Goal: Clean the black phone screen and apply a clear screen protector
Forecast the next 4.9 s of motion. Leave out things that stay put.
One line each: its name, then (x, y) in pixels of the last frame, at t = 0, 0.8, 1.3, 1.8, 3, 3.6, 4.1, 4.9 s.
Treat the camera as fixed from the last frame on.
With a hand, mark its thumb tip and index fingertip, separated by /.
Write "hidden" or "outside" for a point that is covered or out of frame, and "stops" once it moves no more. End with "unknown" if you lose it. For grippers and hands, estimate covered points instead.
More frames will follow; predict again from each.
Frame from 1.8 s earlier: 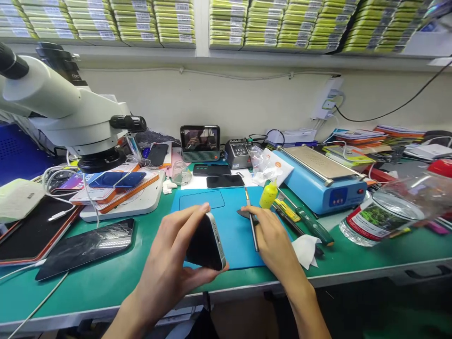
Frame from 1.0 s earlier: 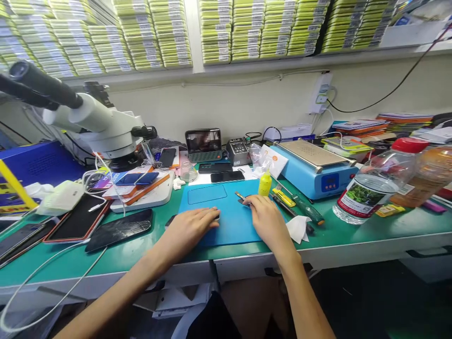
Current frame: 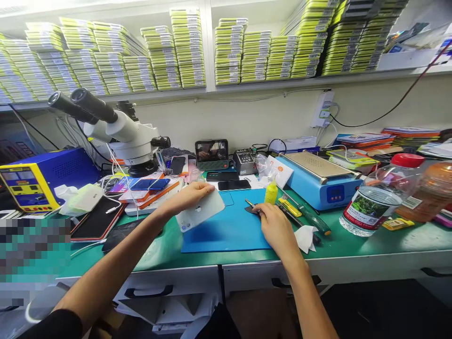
silver iPhone with black screen: (201, 210) (213, 227) (213, 209) (218, 198) (216, 228) (198, 216) (206, 209) (209, 208)
left hand: (218, 191)/(213, 197) (218, 237)/(218, 219) (215, 218)/(216, 202) (220, 204)/(221, 193) (214, 242)/(215, 216) (194, 219)/(187, 192) (200, 204)/(200, 184) (202, 219)/(215, 201)
right hand: (252, 210)/(253, 211) (257, 209)/(253, 210) (253, 210)/(253, 210) (252, 211)/(254, 210) (256, 210)/(254, 210) (261, 209)/(254, 210) (257, 209)/(257, 206) (263, 209)/(249, 200)

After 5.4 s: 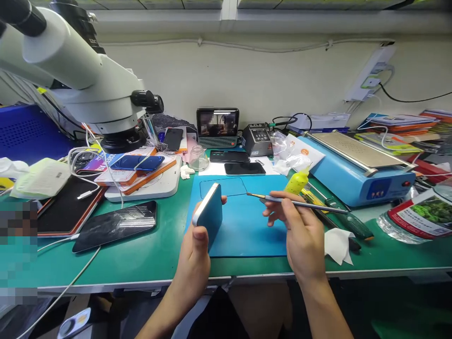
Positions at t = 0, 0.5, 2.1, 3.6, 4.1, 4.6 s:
silver iPhone with black screen: (208, 215) (200, 215) (205, 223) (215, 225) (216, 224) (213, 228)
thin brush with gold ferrule: (297, 203) (298, 205) outside hidden hidden hidden
left hand: (195, 225)/(218, 201) (168, 199)/(201, 186) (176, 198)/(199, 203) (183, 194)/(200, 207) (183, 195)/(206, 209) (188, 197)/(200, 209)
right hand: (287, 197)/(273, 193) (285, 195)/(272, 194) (249, 308)/(249, 296) unknown

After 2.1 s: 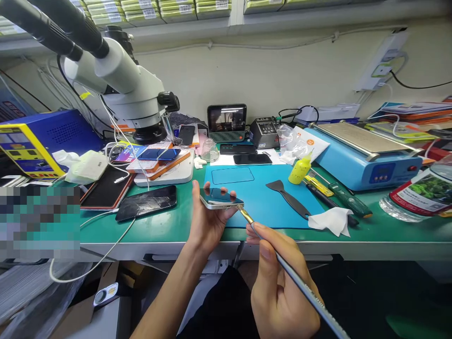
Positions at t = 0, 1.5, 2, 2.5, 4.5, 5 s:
silver iPhone with black screen: (220, 199) (228, 199) (229, 199) (227, 201) (229, 204) (228, 205)
left hand: (197, 178)/(215, 183) (202, 176)/(216, 186) (202, 177)/(220, 188) (206, 178)/(216, 188) (211, 179)/(218, 189) (214, 181)/(216, 189)

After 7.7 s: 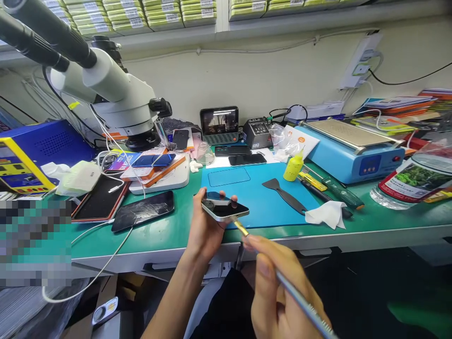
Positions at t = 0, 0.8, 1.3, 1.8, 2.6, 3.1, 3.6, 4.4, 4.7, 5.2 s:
silver iPhone with black screen: (224, 206) (223, 207) (221, 207) (222, 206) (212, 204) (216, 205) (220, 209) (215, 207) (218, 216) (231, 217)
thin brush with gold ferrule: (282, 279) (284, 281) (303, 279) (309, 287) (288, 282) (298, 269) (307, 257) (277, 188) (277, 189) (286, 193)
left hand: (208, 185)/(210, 191) (207, 186)/(210, 190) (209, 186)/(210, 191) (209, 186)/(210, 192) (191, 187)/(204, 196) (193, 188)/(205, 195) (201, 188)/(207, 186) (218, 209)/(196, 182) (216, 225)/(210, 198) (238, 230)/(237, 203)
right hand: (260, 257)/(252, 241) (254, 258)/(246, 244) (269, 253)/(269, 238) (265, 248)/(262, 234) (272, 273)/(271, 260) unknown

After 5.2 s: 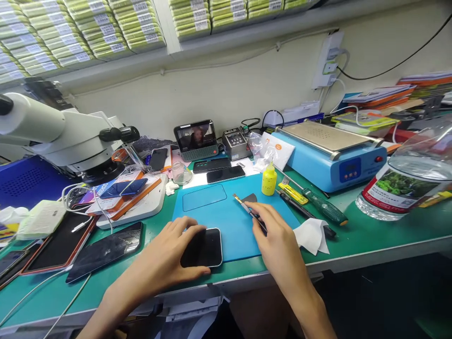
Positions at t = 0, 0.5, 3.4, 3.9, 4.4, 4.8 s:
silver iPhone with black screen: (198, 248) (206, 223) (189, 201) stops
thin brush with gold ferrule: (253, 214) (265, 202) (266, 211) stops
left hand: (205, 264)/(206, 228) (217, 237)/(212, 210) unknown
right hand: (260, 215)/(246, 202) (260, 212)/(254, 203) (227, 207)/(222, 203) stops

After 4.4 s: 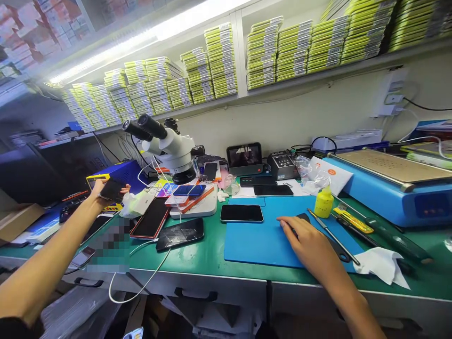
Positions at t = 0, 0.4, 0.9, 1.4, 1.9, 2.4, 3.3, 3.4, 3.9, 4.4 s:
dark phone with worn screen: (113, 190) (108, 197) (171, 257) (176, 217) (158, 201) (147, 192) hidden hidden hidden hidden
left hand: (134, 174)/(134, 176) (113, 172)/(133, 181) (193, 235)/(201, 222) (184, 225)/(181, 200) unknown

